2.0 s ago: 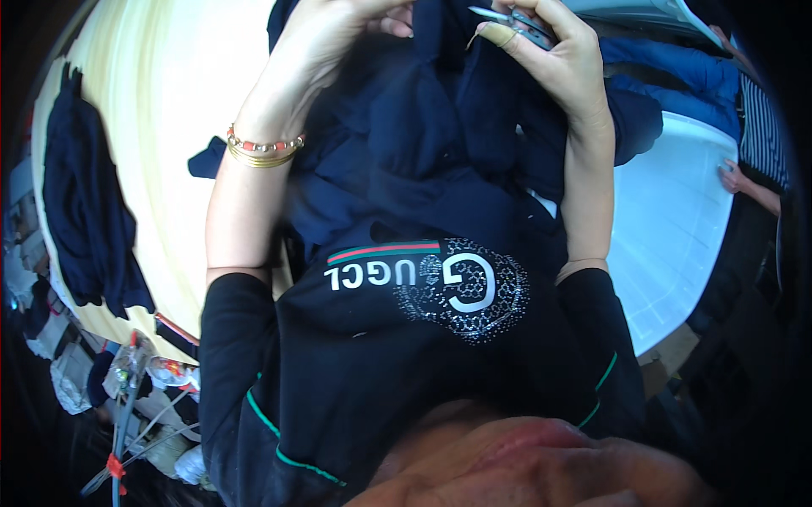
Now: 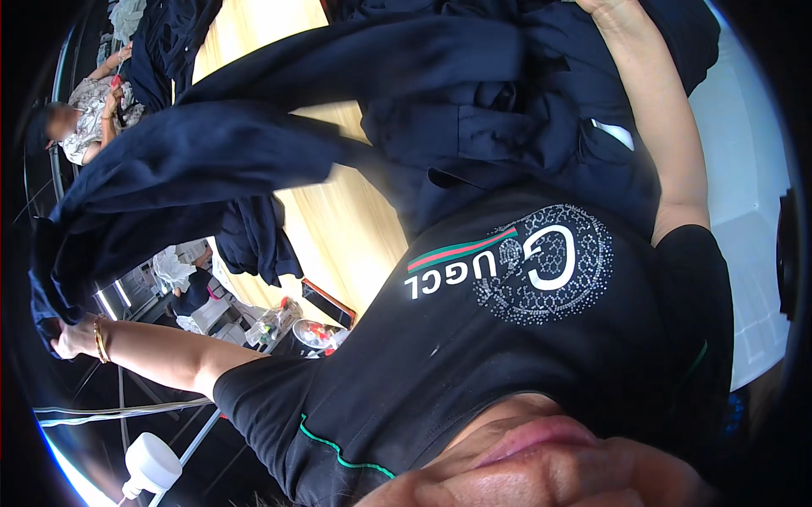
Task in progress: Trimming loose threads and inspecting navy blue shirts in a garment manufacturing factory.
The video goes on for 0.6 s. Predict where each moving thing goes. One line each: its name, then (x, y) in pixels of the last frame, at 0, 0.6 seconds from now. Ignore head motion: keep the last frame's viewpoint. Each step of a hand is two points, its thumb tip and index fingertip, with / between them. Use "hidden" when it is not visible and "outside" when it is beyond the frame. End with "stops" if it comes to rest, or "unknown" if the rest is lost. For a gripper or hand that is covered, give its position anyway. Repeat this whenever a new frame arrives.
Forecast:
navy blue shirt: (216, 146) (218, 172)
left hand: (47, 340)/(43, 327) (286, 25)/(292, 8)

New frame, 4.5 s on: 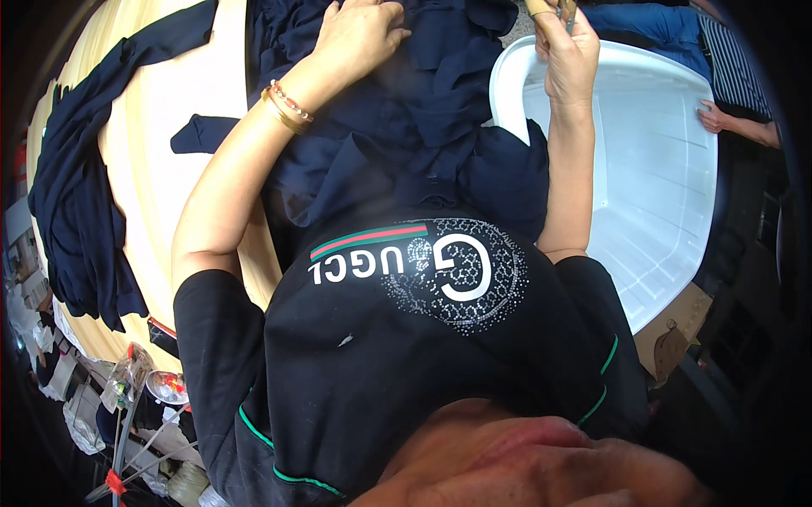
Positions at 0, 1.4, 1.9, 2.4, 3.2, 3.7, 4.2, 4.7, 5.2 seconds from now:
metal thread snips: (566, 13) hidden hidden hidden outside outside outside outside outside
navy blue shirt: (400, 70) outside outside outside (416, 11) (354, 14) (352, 26) (363, 21) (375, 30)
left hand: (413, 32)/(396, 16) outside unknown

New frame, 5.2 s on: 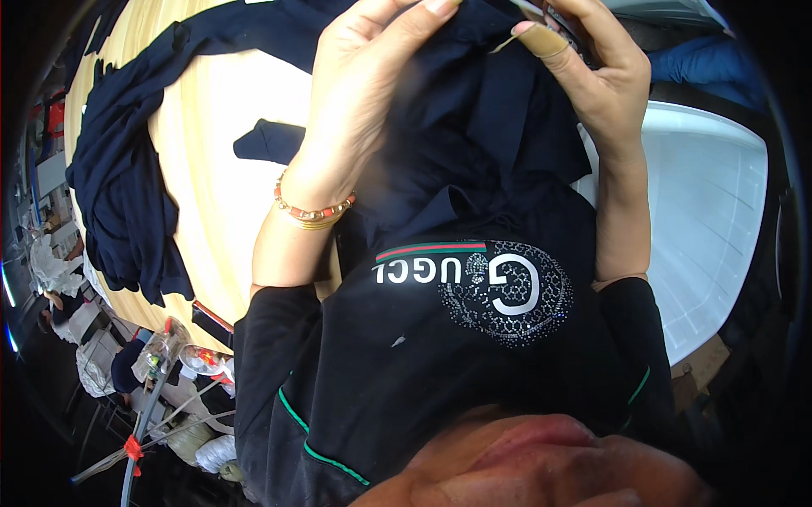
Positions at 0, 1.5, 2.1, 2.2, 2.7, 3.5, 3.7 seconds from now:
metal thread snips: (542, 16) (526, 32) (510, 38) (467, 55) (449, 55) hidden hidden
navy blue shirt: (463, 82) (435, 106) (289, 160) (284, 167) (292, 168) (275, 63) (206, 101)
left hand: (436, 8)/(445, 3) (432, 79)/(463, 55) (340, 2)/outside outside outside (53, 103)/(71, 70) unknown
right hand: (503, 30)/outside (514, 51)/(505, 8) (468, 53)/outside (451, 74)/(440, 22) (444, 72)/(427, 35) (592, 16)/outside (606, 8)/outside

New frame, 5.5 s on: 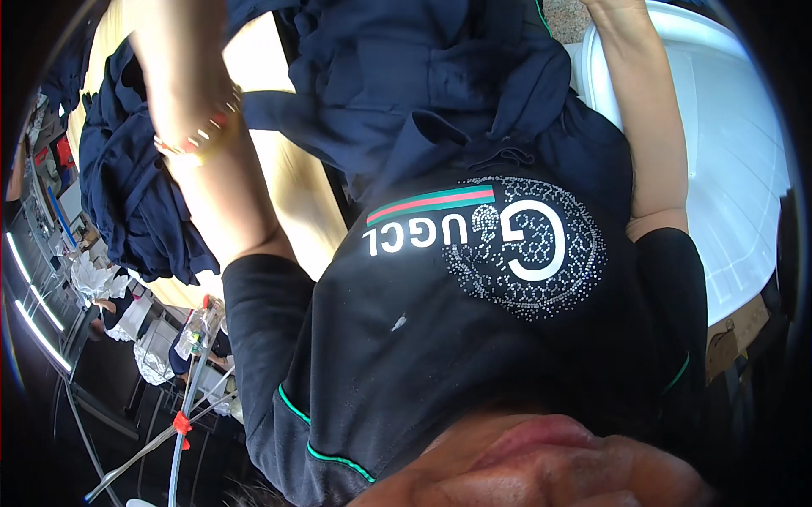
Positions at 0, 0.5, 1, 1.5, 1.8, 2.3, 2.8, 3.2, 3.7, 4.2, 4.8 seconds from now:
navy blue shirt: (419, 70) (386, 78) (417, 74) (468, 26) (500, 18) (477, 20) outside (412, 9) (395, 19) (400, 18) (422, 28)

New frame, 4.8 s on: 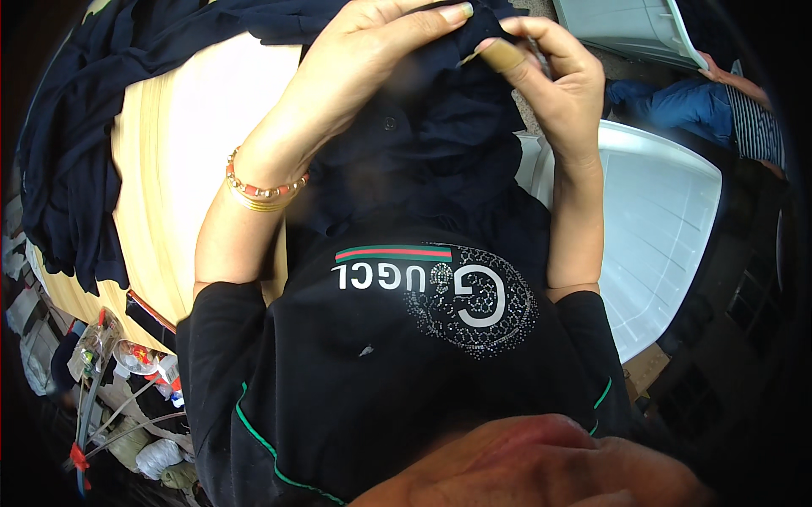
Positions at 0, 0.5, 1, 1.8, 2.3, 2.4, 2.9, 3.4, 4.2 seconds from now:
metal thread snips: (535, 53) (575, 29) (510, 48) (508, 58) (504, 56) (523, 49) (605, 50) (606, 52) (518, 57)
navy blue shirt: (431, 95) (435, 102) (434, 107) (429, 116) (429, 122) (429, 120) (480, 114) (484, 102) (458, 112)
left hand: (454, 12)/(467, 17) (451, 26)/(459, 28) (464, 33)/(483, 37) (455, 42)/(473, 47) (459, 50)/(479, 53) (460, 50)/(475, 50) (455, 83)/(474, 57) (460, 63)/(489, 31) (451, 54)/(472, 39)
right hand: (496, 49)/(502, 22) (548, 31)/(561, 1) (497, 64)/(501, 15) (496, 72)/(494, 27) (497, 74)/(494, 36) (497, 67)/(499, 21) (596, 40)/(589, 38) (573, 25)/(572, 27) (497, 66)/(499, 26)

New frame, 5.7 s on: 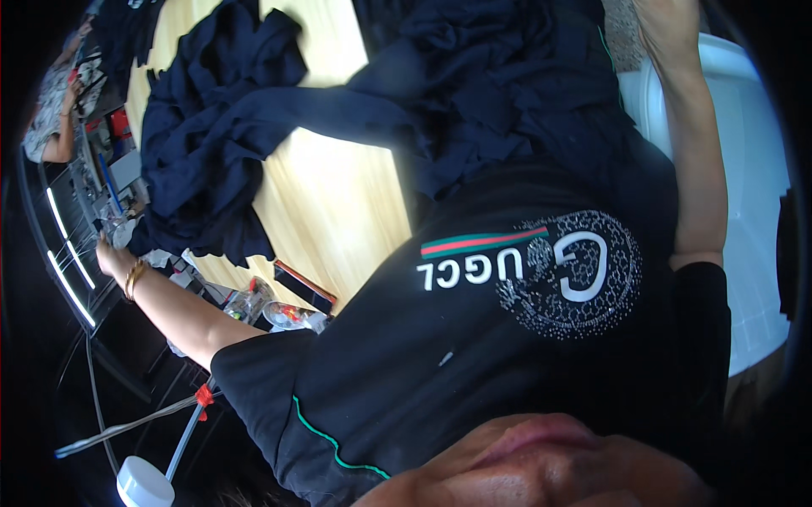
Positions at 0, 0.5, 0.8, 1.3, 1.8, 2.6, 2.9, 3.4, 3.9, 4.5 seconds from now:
metal thread snips: hidden hidden hidden hidden hidden hidden hidden hidden outside (606, 7)
navy blue shirt: (209, 139) (240, 113) stops
navy blue shirt: (488, 95) (537, 101) (485, 96) (503, 94) (438, 70) (538, 98) (524, 99) (518, 86) (514, 85) (509, 83)
left hand: (105, 226)/(101, 227) (511, 99)/(541, 65) (459, 46)/(480, 34) (470, 58)/(460, 17) outside (500, 142)/(529, 84) (518, 50)/(516, 34) (481, 105)/(489, 74) unknown

